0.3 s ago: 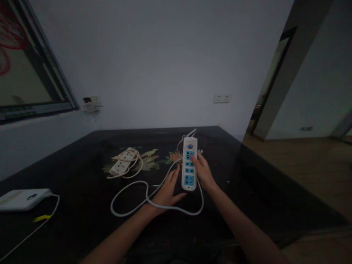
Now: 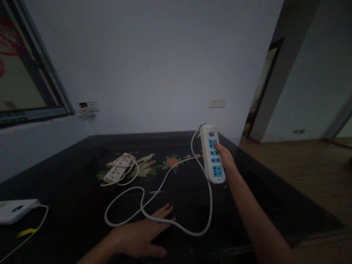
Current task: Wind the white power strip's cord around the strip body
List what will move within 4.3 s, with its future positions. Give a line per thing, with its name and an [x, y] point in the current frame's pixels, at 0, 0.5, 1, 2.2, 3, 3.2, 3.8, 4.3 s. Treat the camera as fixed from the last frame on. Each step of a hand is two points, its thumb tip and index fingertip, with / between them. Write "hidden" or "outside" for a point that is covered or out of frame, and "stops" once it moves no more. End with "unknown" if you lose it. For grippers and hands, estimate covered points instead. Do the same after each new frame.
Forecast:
white power strip with blue sockets and cord: [213, 154] [197, 166] [235, 169] [166, 195] [206, 173] [222, 167] [202, 163] [205, 148]
left hand: [161, 261]/[177, 221] [180, 159]/[179, 158] [142, 140]/[140, 142] outside outside [132, 40]/[130, 45] [183, 201]/[187, 191] [178, 192]/[179, 173]
right hand: [212, 144]/[207, 145] [194, 154]/[189, 154] [233, 158]/[225, 160] [196, 193]/[170, 169] [201, 168]/[201, 163] [215, 159]/[216, 157] [201, 148]/[195, 152] [201, 135]/[204, 130]

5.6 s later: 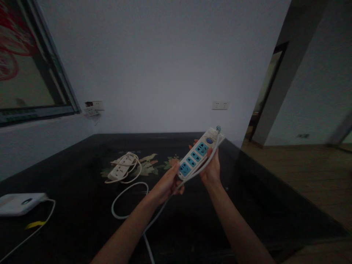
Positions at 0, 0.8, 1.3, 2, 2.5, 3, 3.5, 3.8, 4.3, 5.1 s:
white power strip with blue sockets and cord: [199, 155] [196, 157] [187, 146] [175, 169] [169, 183] [170, 191] [169, 195] [168, 192] [167, 197] [168, 205]
left hand: [181, 163]/[189, 171] [182, 167]/[180, 165] [180, 167]/[177, 159] [170, 174]/[172, 168] [167, 183]/[172, 181] [167, 202]/[173, 190] [167, 208]/[172, 193] [172, 196]/[173, 188] [169, 202]/[170, 196] [174, 208]/[175, 197]
right hand: [208, 147]/[209, 140] [204, 156]/[205, 144] [180, 157]/[183, 151] [186, 172]/[175, 168] [182, 173]/[184, 154] [190, 172]/[187, 167] [189, 182]/[185, 178] [188, 181]/[186, 176] [198, 175]/[200, 179] [193, 174]/[197, 178]

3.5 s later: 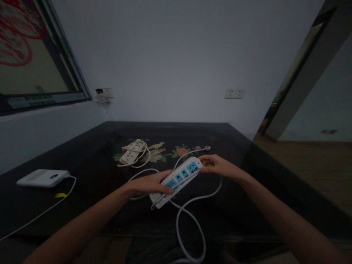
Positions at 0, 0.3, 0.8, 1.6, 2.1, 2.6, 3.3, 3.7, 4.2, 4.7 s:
white power strip with blue sockets and cord: [177, 181] [177, 179] [176, 183] [176, 190] [175, 188] [176, 190] [189, 204] [185, 183] [185, 191] [183, 178]
left hand: [175, 193]/[180, 180] [180, 183]/[181, 175] [178, 188]/[178, 183] [183, 194]/[184, 184] [181, 195]/[183, 181] [182, 195]/[183, 184] [189, 222]/[190, 202] [186, 196]/[183, 183] [189, 211]/[191, 187] [186, 194]/[186, 175]
right hand: [198, 171]/[194, 167] [197, 170]/[195, 165] [208, 165]/[210, 169] [202, 163]/[207, 168] [206, 162]/[210, 166] [206, 165]/[209, 165] [190, 165]/[190, 165] [191, 170]/[194, 174] [197, 153]/[193, 155] [189, 167]/[189, 174]

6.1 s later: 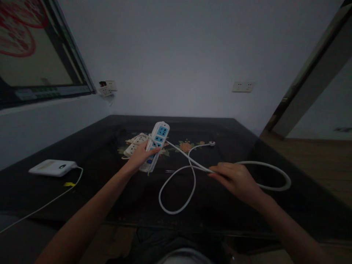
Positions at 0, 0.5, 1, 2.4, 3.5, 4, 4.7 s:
white power strip with blue sockets and cord: [155, 147] [179, 157] [179, 167] [163, 146] [161, 144] [172, 156] [190, 199]
left hand: [162, 147]/[159, 146] [178, 166]/[176, 158] [176, 169]/[181, 165] [167, 157]/[165, 142] [166, 162]/[166, 145] [177, 161]/[178, 153] [195, 216]/[203, 204]
right hand: [211, 174]/[208, 173] [194, 169]/[198, 169] [203, 147]/[203, 149] [210, 153]/[208, 146] [202, 161]/[198, 156] [195, 160]/[192, 162] unknown

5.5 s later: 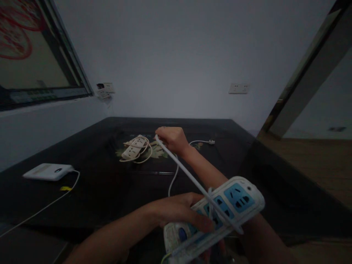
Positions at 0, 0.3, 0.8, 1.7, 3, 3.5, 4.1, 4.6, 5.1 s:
white power strip with blue sockets and cord: [213, 220] [219, 224] [176, 172] [173, 171] [169, 159] [179, 169] [198, 198] [177, 161] [167, 157]
left hand: [217, 234]/[226, 232] [224, 262]/[229, 237] [185, 183]/[183, 171] [178, 178]/[179, 170] [174, 163]/[172, 161] [177, 179]/[178, 168] [182, 191]/[194, 183] [176, 174]/[173, 161] [173, 159]/[172, 156]
right hand: [154, 136]/[155, 137] [155, 140]/[155, 140] [188, 150]/[187, 152] [197, 146]/[199, 150] [204, 165]/[207, 164] [195, 148]/[198, 149] [205, 147]/[206, 152] [197, 159]/[204, 171] [187, 163]/[191, 173]

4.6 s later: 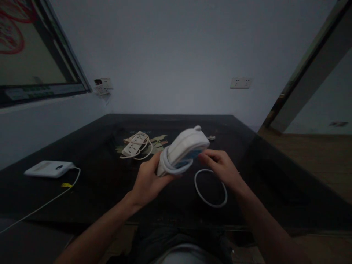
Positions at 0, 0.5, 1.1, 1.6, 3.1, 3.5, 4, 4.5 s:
white power strip with blue sockets and cord: [177, 157] [167, 153] [149, 145] [172, 157] [175, 155] [177, 158] [182, 154] [196, 178]
left hand: [176, 169]/[173, 157] [173, 155]/[172, 152] [156, 147]/[154, 139] [174, 167]/[171, 156] [180, 163]/[179, 151] [182, 166]/[179, 151] [179, 169]/[179, 159] [181, 193]/[192, 185]
right hand: [197, 154]/[204, 167] [188, 159]/[191, 168] [211, 168]/[211, 172] [185, 154]/[187, 154] [187, 165]/[183, 151] [181, 160]/[179, 155] [188, 151]/[185, 150] unknown

